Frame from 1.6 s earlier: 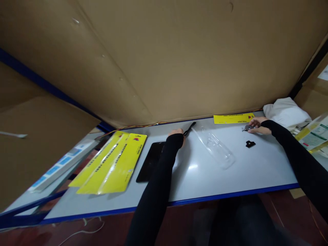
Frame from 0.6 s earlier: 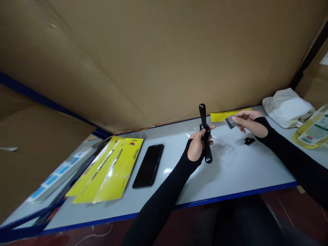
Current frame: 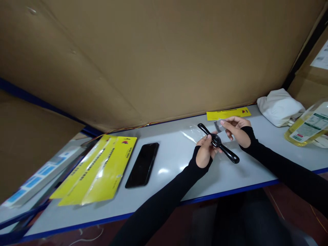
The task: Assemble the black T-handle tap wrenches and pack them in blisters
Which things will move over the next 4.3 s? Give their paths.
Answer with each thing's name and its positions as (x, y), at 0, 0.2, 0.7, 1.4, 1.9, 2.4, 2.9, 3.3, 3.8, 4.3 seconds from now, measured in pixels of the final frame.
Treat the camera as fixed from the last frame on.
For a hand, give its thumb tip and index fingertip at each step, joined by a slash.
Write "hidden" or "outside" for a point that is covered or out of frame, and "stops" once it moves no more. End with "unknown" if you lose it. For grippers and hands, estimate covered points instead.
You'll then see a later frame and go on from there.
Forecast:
black two-handled wrench body: (217, 141) (215, 139) (214, 139) (212, 139) (211, 138) (211, 138) (211, 137) (212, 137) (208, 138) (211, 141)
flat silver metal plate: (219, 126) (216, 134) (214, 135) (212, 135) (212, 136) (213, 135) (213, 134) (213, 134) (209, 135) (213, 138)
left hand: (214, 132)/(216, 135) (213, 132)/(215, 133) (214, 134)/(214, 131) (213, 132)/(215, 129) (212, 131)/(213, 129) (214, 131)/(212, 129) (214, 131)/(213, 128) (214, 131)/(213, 130) (210, 131)/(208, 130) (215, 135)/(213, 133)
right hand: (218, 122)/(224, 124) (213, 132)/(221, 132) (213, 141)/(214, 137) (214, 142)/(212, 137) (214, 139)/(210, 136) (213, 138)/(211, 133) (213, 136)/(211, 132) (213, 137)/(211, 133) (235, 121)/(236, 121) (243, 138)/(245, 132)

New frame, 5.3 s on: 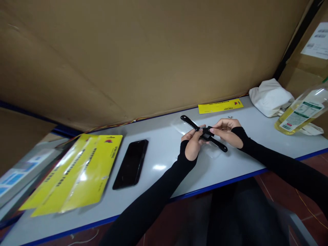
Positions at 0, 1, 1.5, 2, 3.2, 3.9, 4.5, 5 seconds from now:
small silver thumb screw: (230, 118) (230, 118) (230, 118) (230, 118) (230, 118) (230, 118) (229, 118) (223, 118)
left hand: (205, 129)/(205, 127) (208, 126)/(208, 126) (207, 125)/(207, 125) (208, 125)/(207, 127) (207, 125)/(208, 129) (207, 127)/(206, 135) (207, 127)/(207, 135) (211, 129)/(210, 136)
right hand: (207, 132)/(214, 132) (207, 134)/(209, 130) (207, 131)/(209, 130) (208, 131)/(208, 130) (207, 132)/(210, 128) (220, 116)/(222, 117) (232, 119)/(230, 120) (230, 122)/(224, 121)

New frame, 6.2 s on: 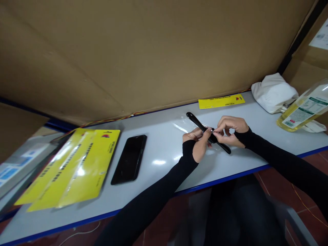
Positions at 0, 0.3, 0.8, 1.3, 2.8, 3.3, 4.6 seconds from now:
right hand: (213, 136)/(216, 136) (212, 138)/(217, 139) (213, 137)/(216, 134) (212, 138)/(214, 133) (216, 135)/(216, 126) (213, 136)/(213, 126) (217, 137)/(211, 128)

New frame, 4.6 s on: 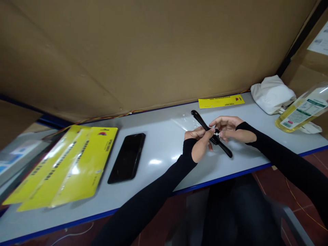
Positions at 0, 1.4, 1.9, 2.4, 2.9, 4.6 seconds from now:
black two-handled wrench body: (212, 135) (211, 132) (212, 133) (211, 132) (212, 134) (214, 117)
clear plastic blister: (201, 137) (201, 137) (201, 137) (201, 137) (201, 137) (189, 125)
left hand: (216, 128)/(216, 137) (215, 125)/(214, 137) (216, 125)/(215, 136) (215, 125)/(214, 136) (215, 125)/(213, 139) (192, 119)/(181, 117)
right hand: (217, 137)/(211, 128) (213, 128)/(211, 120) (212, 133)/(209, 122) (213, 130)/(210, 119) (215, 132)/(207, 121) (216, 119)/(218, 116)

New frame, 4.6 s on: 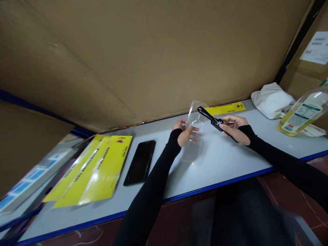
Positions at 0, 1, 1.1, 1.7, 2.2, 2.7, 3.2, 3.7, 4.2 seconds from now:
black two-handled wrench body: (217, 124) (213, 134) (213, 134) (212, 135) (208, 135) (209, 136) (209, 136) (210, 133) (212, 136)
clear plastic blister: (194, 131) (209, 134) (210, 134) (208, 134) (205, 132) (207, 135) (207, 135) (209, 136) (210, 138)
left hand: (197, 126)/(187, 124) (214, 130)/(205, 123) (213, 130)/(205, 123) (209, 128)/(205, 124) (208, 126)/(205, 125) (209, 126)/(206, 125) (206, 125)/(205, 126) (206, 125)/(207, 127) (213, 129)/(208, 126)
right hand: (218, 125)/(220, 122) (213, 137)/(211, 132) (212, 139)/(211, 132) (213, 140)/(210, 131) (213, 140)/(208, 136) (211, 141)/(209, 135) (217, 143)/(209, 135) (218, 136)/(212, 132) (213, 138)/(215, 137)

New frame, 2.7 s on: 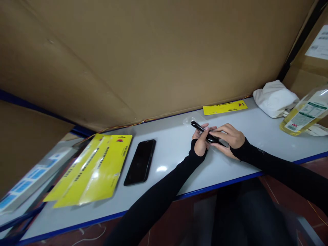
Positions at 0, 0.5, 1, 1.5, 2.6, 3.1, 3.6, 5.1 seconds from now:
black two-handled wrench body: (210, 135) (210, 136) (211, 132) (213, 136) (212, 139) (212, 140) (212, 140) (221, 121)
clear plastic blister: (208, 134) (208, 134) (210, 136) (211, 137) (211, 139) (211, 139) (210, 138) (197, 148)
left hand: (210, 126)/(207, 125) (207, 124)/(206, 125) (208, 124)/(208, 126) (214, 128)/(209, 125) (214, 128)/(210, 127) (210, 125)/(211, 127) (207, 125)/(211, 127) (208, 128)/(217, 134)
right hand: (212, 141)/(210, 134) (219, 142)/(210, 134) (219, 136)/(213, 131) (215, 137)/(216, 137) (217, 139)/(220, 133) (214, 140)/(219, 131) (213, 141)/(216, 140) (228, 122)/(228, 123)

